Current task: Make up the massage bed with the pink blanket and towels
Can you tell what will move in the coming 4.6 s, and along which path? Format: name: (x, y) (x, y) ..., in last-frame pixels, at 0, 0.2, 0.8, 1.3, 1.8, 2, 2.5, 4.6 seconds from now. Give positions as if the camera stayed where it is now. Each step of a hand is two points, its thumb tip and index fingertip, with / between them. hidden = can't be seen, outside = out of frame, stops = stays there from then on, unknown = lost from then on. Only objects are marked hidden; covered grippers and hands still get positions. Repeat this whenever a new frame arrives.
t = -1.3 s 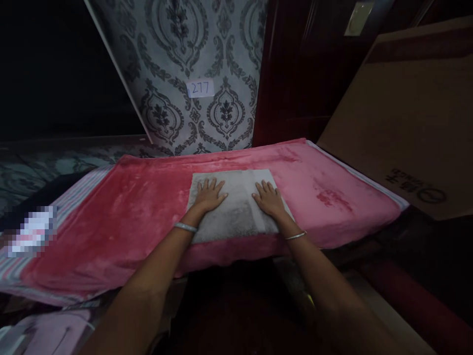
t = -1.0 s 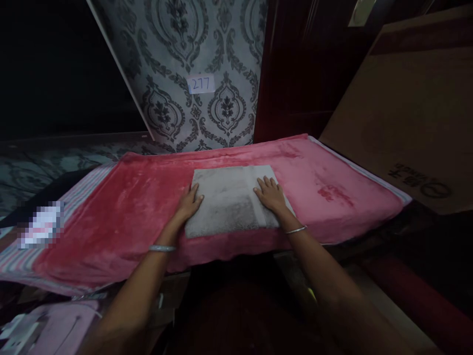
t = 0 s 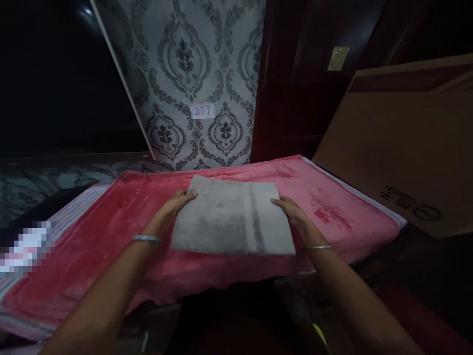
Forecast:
folded grey towel: (233, 216) (221, 208) (222, 226) (221, 226) (219, 230) (218, 231) (221, 231) (395, 234)
right hand: (269, 201)/(268, 200) (268, 211)/(265, 205) (248, 240)/(247, 240) (239, 239)/(241, 235) (261, 262)/(255, 267) (278, 229)/(276, 227) (247, 204)/(246, 205) outside

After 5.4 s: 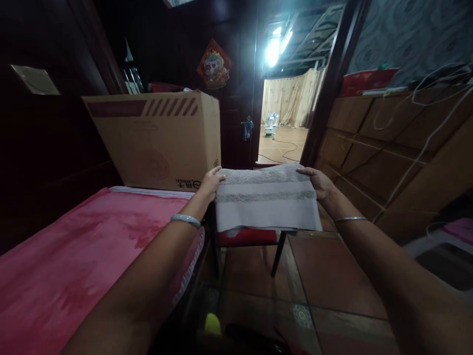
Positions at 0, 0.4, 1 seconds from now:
left hand: (227, 177)/(223, 165) (224, 178)/(221, 166) (251, 189)/(244, 166)
right hand: (295, 172)/(286, 170) (292, 172)/(290, 171) (266, 182)/(264, 166)

